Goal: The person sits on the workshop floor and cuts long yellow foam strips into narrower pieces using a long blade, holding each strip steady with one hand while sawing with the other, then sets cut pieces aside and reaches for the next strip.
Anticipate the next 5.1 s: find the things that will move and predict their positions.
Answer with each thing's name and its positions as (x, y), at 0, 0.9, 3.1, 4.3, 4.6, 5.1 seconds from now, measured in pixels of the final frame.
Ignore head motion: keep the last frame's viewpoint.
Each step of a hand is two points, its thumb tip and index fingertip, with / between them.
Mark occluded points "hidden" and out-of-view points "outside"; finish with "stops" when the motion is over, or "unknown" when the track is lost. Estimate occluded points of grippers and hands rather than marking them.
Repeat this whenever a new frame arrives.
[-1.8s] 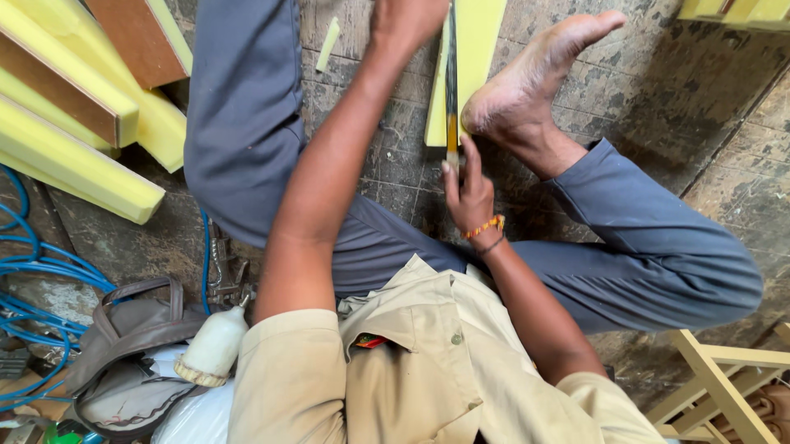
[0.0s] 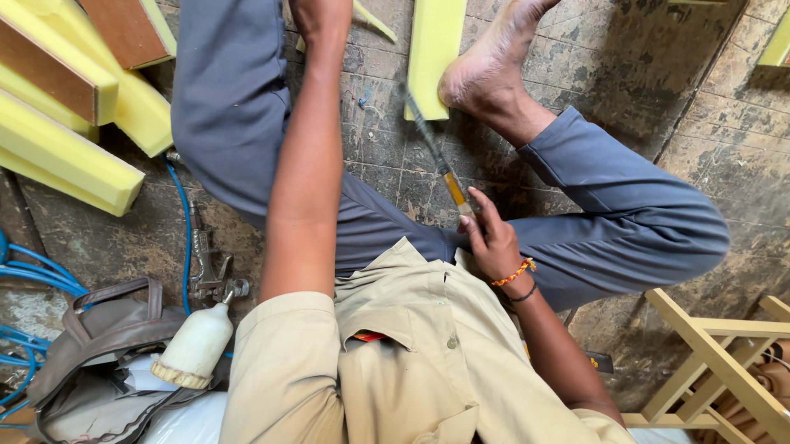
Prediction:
long blade with orange band: (434, 148) (517, 37) (465, 48) (521, 34) (542, 22) outside
yellow foam-padded strip: (436, 49) (436, 49) outside outside outside outside
long thin foam offcut: (370, 19) outside (327, 6) outside (321, 26) (321, 26)
left hand: outside (437, 21)/outside outside outside outside outside
right hand: (466, 222)/(473, 189) (492, 140)/(499, 124) (461, 142)/(470, 131) (489, 126)/(497, 117) (500, 123)/(508, 114) (473, 115)/(483, 101)

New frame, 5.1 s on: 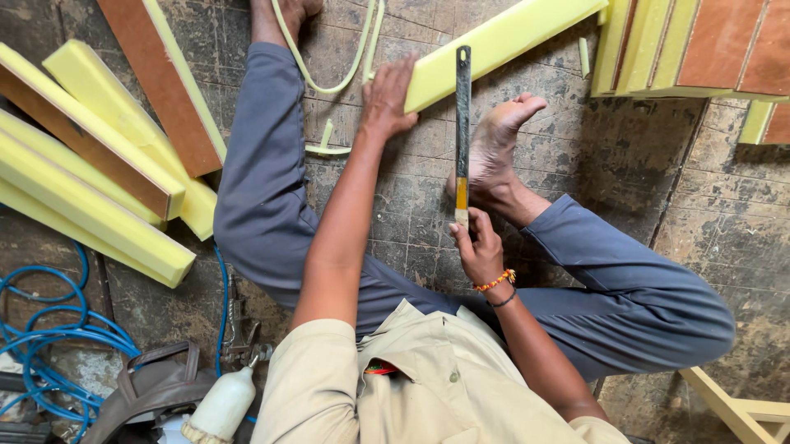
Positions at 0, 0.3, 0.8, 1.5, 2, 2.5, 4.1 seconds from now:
long blade with orange band: (463, 136) (410, 117) (398, 100) (393, 70) (396, 72) (395, 77) (454, 180)
yellow foam-padded strip: (506, 37) (486, 45) (472, 58) (466, 51) (462, 61) (462, 64) (486, 39)
long thin foam offcut: (370, 55) (370, 55) (370, 55) (370, 55) (370, 55) (370, 55) (360, 148)
long thin foam offcut: (327, 90) (327, 90) (327, 90) (327, 90) (327, 90) (327, 90) (334, 123)
left hand: (412, 119)/(405, 53) (380, 100)/(368, 82) (385, 86)/(380, 83) (380, 71)/(379, 78) (380, 71)/(380, 82) (379, 75)/(379, 85) (396, 125)/(385, 116)
right hand: (453, 225)/(462, 212) (426, 196)/(434, 177) (417, 158)/(424, 136) (412, 116)/(415, 86) (412, 114)/(413, 85) (417, 127)/(416, 100) (475, 244)/(482, 226)

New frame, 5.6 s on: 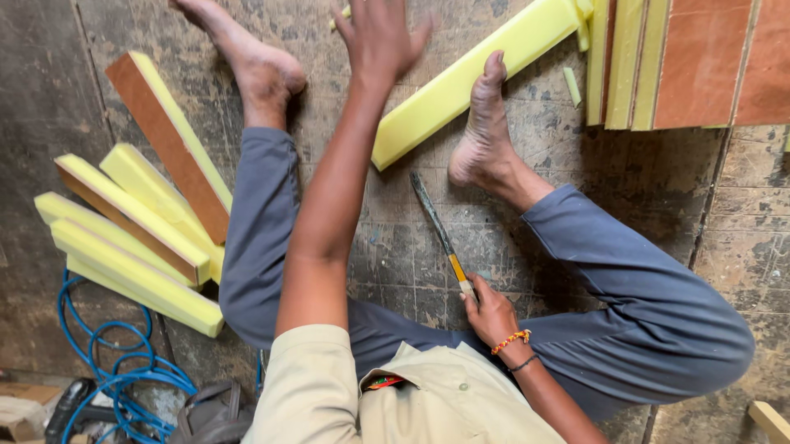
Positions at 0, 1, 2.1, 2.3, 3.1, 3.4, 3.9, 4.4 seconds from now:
long blade with orange band: (441, 234) (449, 244) (451, 223) (468, 223) (473, 220) (461, 234) (441, 285) (452, 173)
yellow foam-padded strip: (475, 80) (115, 220) (112, 255) stops
yellow foam-padded strip: (173, 146) (173, 146) (142, 168) (292, 136) (416, 142) (427, 168) (438, 191) (449, 180)
left hand: (432, 56)/outside (147, 260)/(68, 271) (111, 208)/(135, 185) (276, 181)/(287, 161) (429, 219)/(402, 198) (445, 241)/(423, 225) (448, 251)/(429, 237) (453, 246)/(434, 226)
right hand: (464, 295)/(469, 275) (472, 305)/(479, 283) (461, 301)/(468, 284) (464, 302)/(472, 283) (461, 306)/(467, 284) (452, 322)/(458, 299) (424, 338)/(436, 309) (457, 225)/(469, 190)

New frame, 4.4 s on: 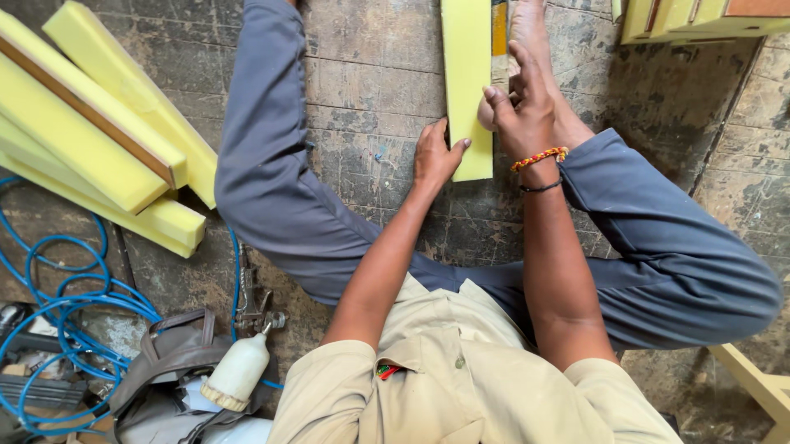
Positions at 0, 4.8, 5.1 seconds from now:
long blade with orange band: (499, 25) (466, 128) (466, 135)
yellow foam-padded strip: (468, 74) hidden (476, 88)
right hand: (492, 92)/(513, 47) (477, 213)/(488, 183) (476, 218)/(485, 204)

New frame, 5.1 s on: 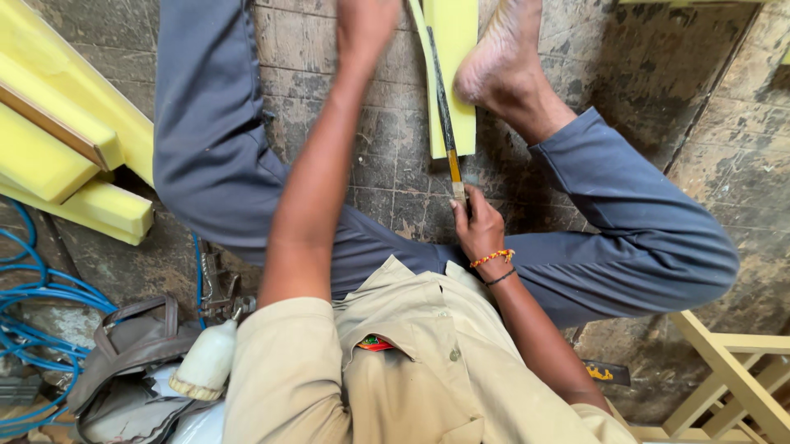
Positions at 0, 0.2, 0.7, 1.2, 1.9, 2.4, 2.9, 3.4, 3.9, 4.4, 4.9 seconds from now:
long blade with orange band: (444, 111) (443, 107) (444, 132) (441, 155) (439, 176) (445, 172) (541, 131) (559, 127) (519, 89) (362, 45) (337, 21)
yellow foam-padded strip: (454, 55) (455, 76) (453, 95) (449, 113) (449, 113) (449, 113) (449, 78) (429, 41) (471, 10) outside outside
long thin foam offcut: (418, 25) (423, 41) (422, 61) (421, 93) (416, 111) (356, 86) outside stops
left hand: (408, 7)/(384, 11) (431, 55)/(414, 65) (425, 58)/(416, 70) (411, 57)/(406, 70) (397, 66)/(393, 75) (323, 43)/(312, 44) (460, 63)/(433, 25) (436, 75)/outside (436, 51)/outside (310, 10)/(306, 11) (322, 6)/(315, 12)
right hand: (454, 201)/(464, 186) (453, 193)/(460, 182) (450, 205)/(459, 202) (450, 227)/(463, 223) (453, 250)/(464, 246) (454, 254)/(464, 247) (485, 229)/(493, 228) (504, 222)/(510, 220) (485, 203)/(490, 197) (384, 151)/(389, 142) (355, 97)/(364, 89)

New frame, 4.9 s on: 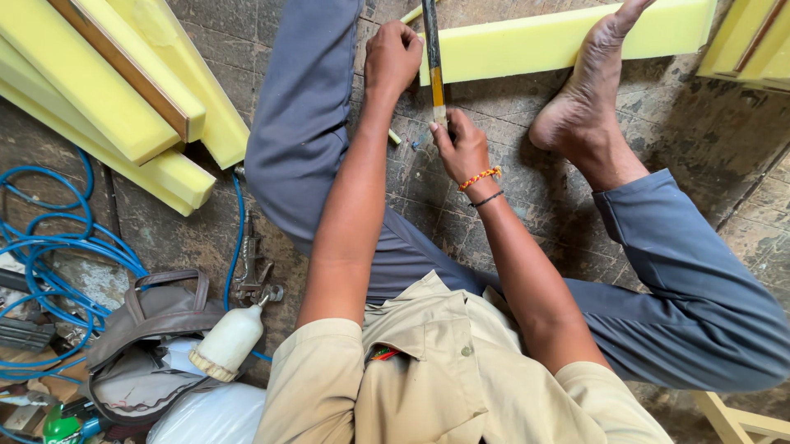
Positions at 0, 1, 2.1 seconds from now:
long blade with orange band: (433, 52) (430, 91) (533, 148)
short foam offcut: hidden (422, 61) (363, 77)
left hand: (418, 34)/(409, 38) (416, 32)/(414, 39) (467, 85)/(485, 7)
right hand: (433, 123)/(443, 117) (431, 171)/(439, 166) (505, 245)/(508, 238)

